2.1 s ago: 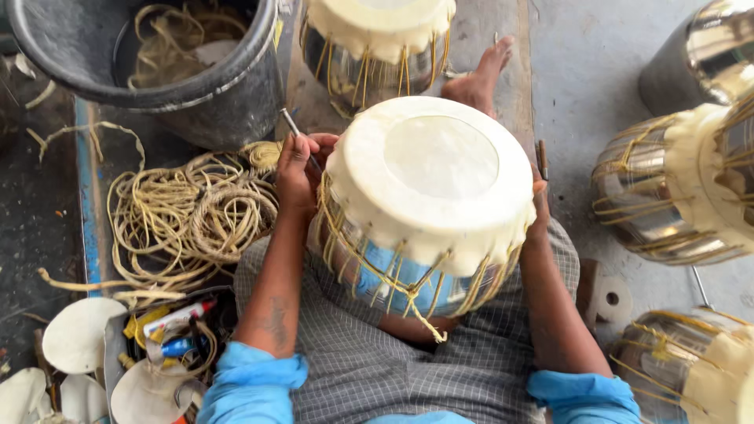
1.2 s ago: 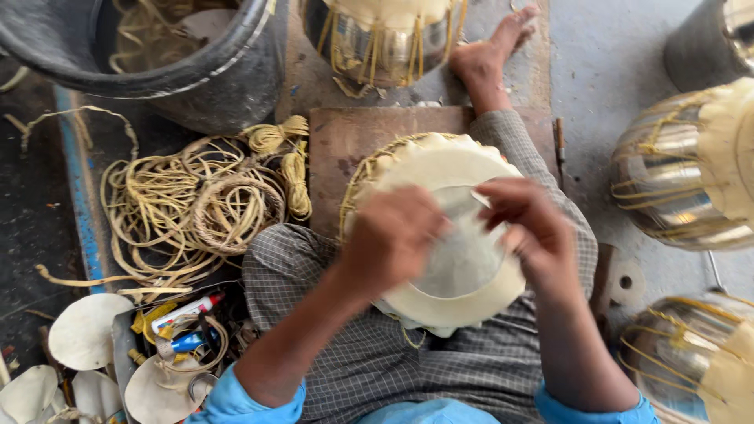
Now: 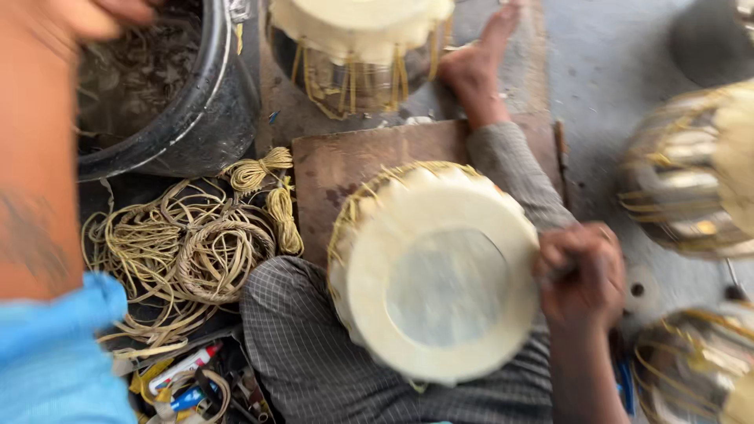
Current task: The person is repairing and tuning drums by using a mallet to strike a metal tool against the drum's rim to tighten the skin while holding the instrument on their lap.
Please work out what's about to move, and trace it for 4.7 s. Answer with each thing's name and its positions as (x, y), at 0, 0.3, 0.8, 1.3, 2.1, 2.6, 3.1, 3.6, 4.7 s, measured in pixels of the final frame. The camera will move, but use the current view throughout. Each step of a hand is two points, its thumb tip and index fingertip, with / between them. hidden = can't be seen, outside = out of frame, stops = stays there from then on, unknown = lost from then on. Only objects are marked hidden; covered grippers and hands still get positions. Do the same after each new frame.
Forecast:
steel drum with cream skin and yellow lacing: (436, 273) (433, 266) (413, 265) (414, 274) (413, 260) (419, 258) (417, 256) (417, 245) (415, 248)
thin metal punch: (563, 269) (573, 255) hidden hidden (505, 321) (503, 323) stops
left hand: outside/(199, 8) (446, 152)/(437, 181) (499, 314)/(514, 265) (360, 285)/(333, 228) (502, 278)/(508, 240) (379, 360)/(413, 357) (350, 281)/(313, 241) (459, 322)/(468, 287) (453, 339)/(468, 306)
right hand: (605, 259)/(577, 258) (626, 228)/(596, 236) (452, 339)/(507, 277) (456, 340)/(505, 278) (458, 333)/(507, 278) (457, 337)/(506, 281) (456, 331)/(503, 277) stops

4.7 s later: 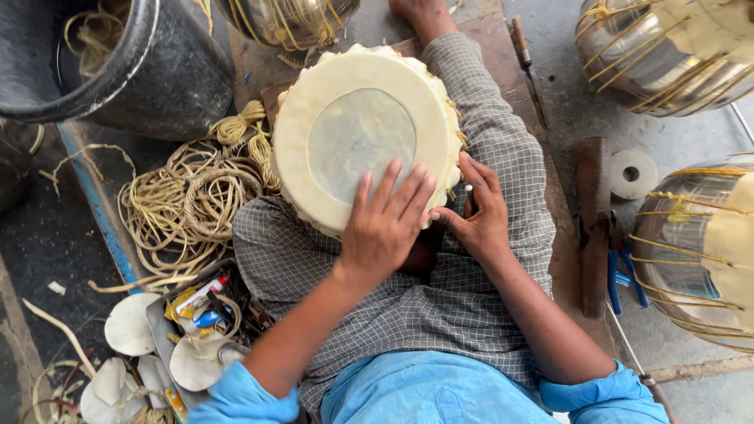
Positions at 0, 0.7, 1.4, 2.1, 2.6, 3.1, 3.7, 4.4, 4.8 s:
steel drum with cream skin and yellow lacing: (365, 141) (364, 147) (361, 147) (362, 155) (363, 158) (365, 156) (363, 164) (366, 161) (357, 152)
thin metal punch: (469, 198) (466, 200) (469, 201) (469, 202) (471, 203) (476, 202) (480, 207) (470, 167) (465, 148)
left hand: (421, 218)/(424, 180) (294, 138)/(288, 99) (402, 258)/(414, 225) (292, 159)/(276, 122) (397, 265)/(401, 238) (456, 116)/(435, 80) (409, 265)/(337, 231) (270, 188)/(294, 177) (264, 106)/(264, 104)
right hand: (429, 214)/(461, 156) (428, 214)/(459, 158) (431, 210)/(462, 156) (430, 216)/(459, 159) (432, 215)/(463, 163) (436, 214)/(465, 162) (440, 216)/(471, 161) (419, 114)/(432, 85) (453, 141)/(453, 140)

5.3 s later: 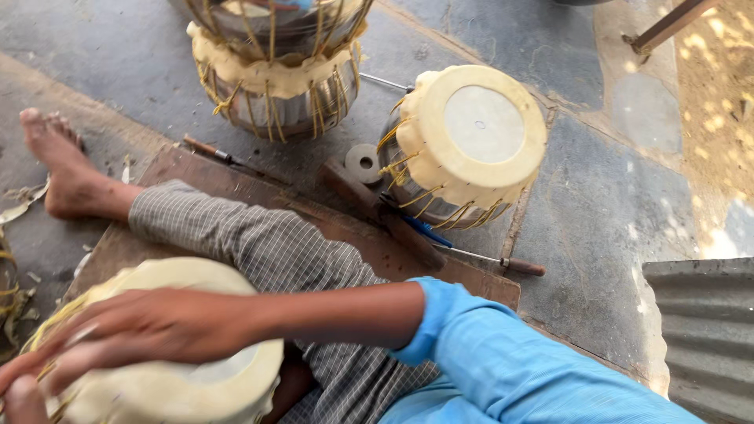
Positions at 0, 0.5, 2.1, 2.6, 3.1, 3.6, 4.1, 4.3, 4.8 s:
steel drum with cream skin and yellow lacing: (159, 347) (92, 381) (92, 381) (120, 376) (131, 375) (143, 373) (123, 376) (133, 371) (122, 363)
thin metal punch: (144, 301) outside hidden (315, 211) (289, 204) (269, 197) (251, 192) (247, 193) (241, 184)
round grey sharpening stone with hole: (365, 163) (365, 163) (365, 163) (365, 163) (348, 171) (296, 175) (238, 196) (239, 198) (232, 200)
left hand: (87, 361)/(84, 339) (56, 376)/(60, 367) (178, 340)/(173, 354) (141, 402)/(130, 367) unknown
right hand: (103, 355)/(78, 364) (219, 279)/(191, 246) (349, 253)/(331, 225) (306, 227)/(295, 226) (336, 189)/(341, 174) (296, 200)/(295, 171) (254, 194)/(250, 186) (249, 199)/(242, 189) (238, 193)/(244, 192)

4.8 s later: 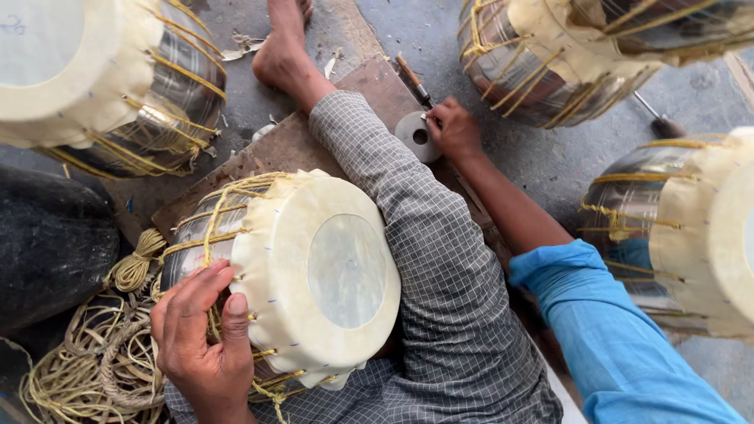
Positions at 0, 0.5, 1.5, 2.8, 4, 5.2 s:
steel drum with cream skin and yellow lacing: (283, 280) (289, 285) (285, 298) (288, 298) (294, 294) (294, 295)
left hand: (245, 289)/(228, 272) (246, 292)/(231, 274) (241, 306)/(229, 289) stops

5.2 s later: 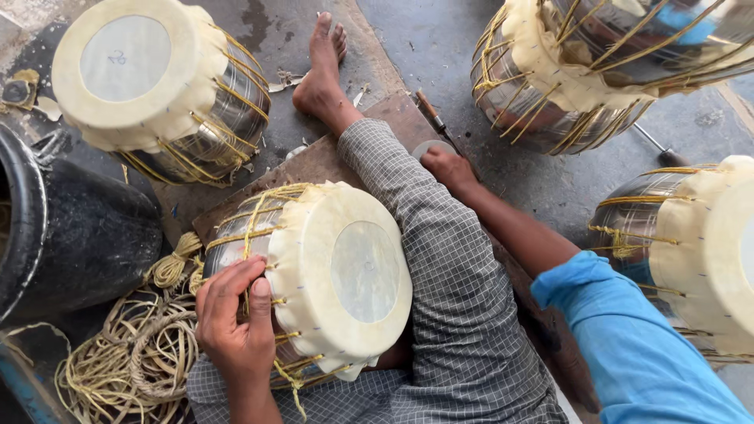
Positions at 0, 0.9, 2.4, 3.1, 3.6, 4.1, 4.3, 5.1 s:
thin metal punch: hidden hidden (214, 318) (176, 271) (287, 249) (305, 263) (325, 253) (364, 279)
wooden mallet stick: hidden hidden (503, 329) (537, 332) (548, 333) (568, 282) (532, 288) (517, 271)
left hand: (265, 274)/(261, 261) (266, 275)/(261, 262) (231, 356)/(243, 349) (204, 280)/(202, 275) (309, 266)/(300, 258) (310, 249)/(309, 245) (347, 280)/(339, 275) (377, 302)/(359, 290)
right hand: (428, 148)/(432, 150) (432, 146)/(433, 148) (342, 252)/(335, 204) (480, 228)/(483, 208) (516, 312)/(529, 281) (553, 317)/(536, 275) (530, 333)/(499, 290) (520, 348)/(512, 243)

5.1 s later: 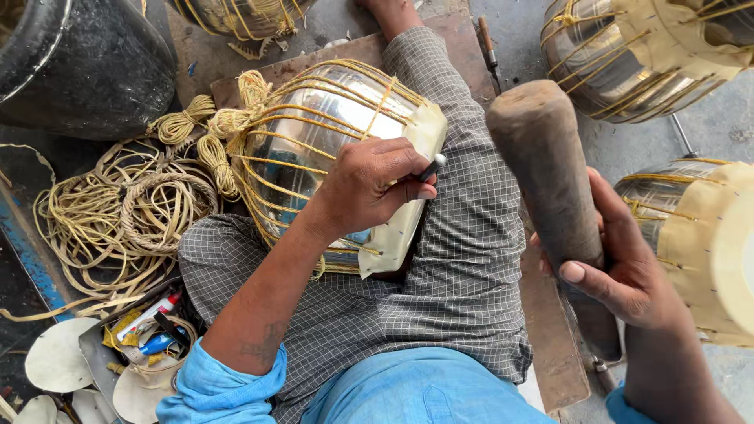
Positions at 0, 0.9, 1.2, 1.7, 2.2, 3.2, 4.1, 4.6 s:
steel drum with cream skin and yellow lacing: (336, 171) (329, 170) (337, 173) (332, 171) (325, 177) (329, 177) (325, 176) (319, 195)
thin metal punch: (430, 168) (416, 163) (411, 161) (415, 170) hidden hidden hidden hidden
wooden mallet stick: (556, 218) (529, 201) (571, 205) (548, 194) (508, 188) (545, 180) (517, 150) (454, 135)
left hand: (436, 196)/(422, 178) (430, 197)/(422, 181) (427, 184)/(414, 172) (428, 193)/(412, 177) (424, 191)/(419, 174) (431, 169)/(424, 155) (414, 144)/(407, 134) (193, 156)/(199, 159)
right hand: (567, 272)/(582, 175) (560, 289)/(564, 181) (583, 276)/(614, 166) (581, 275)/(616, 169) (560, 271)/(546, 164) (575, 256)/(573, 134) (523, 184)/(510, 103) (448, 138)/(447, 112)

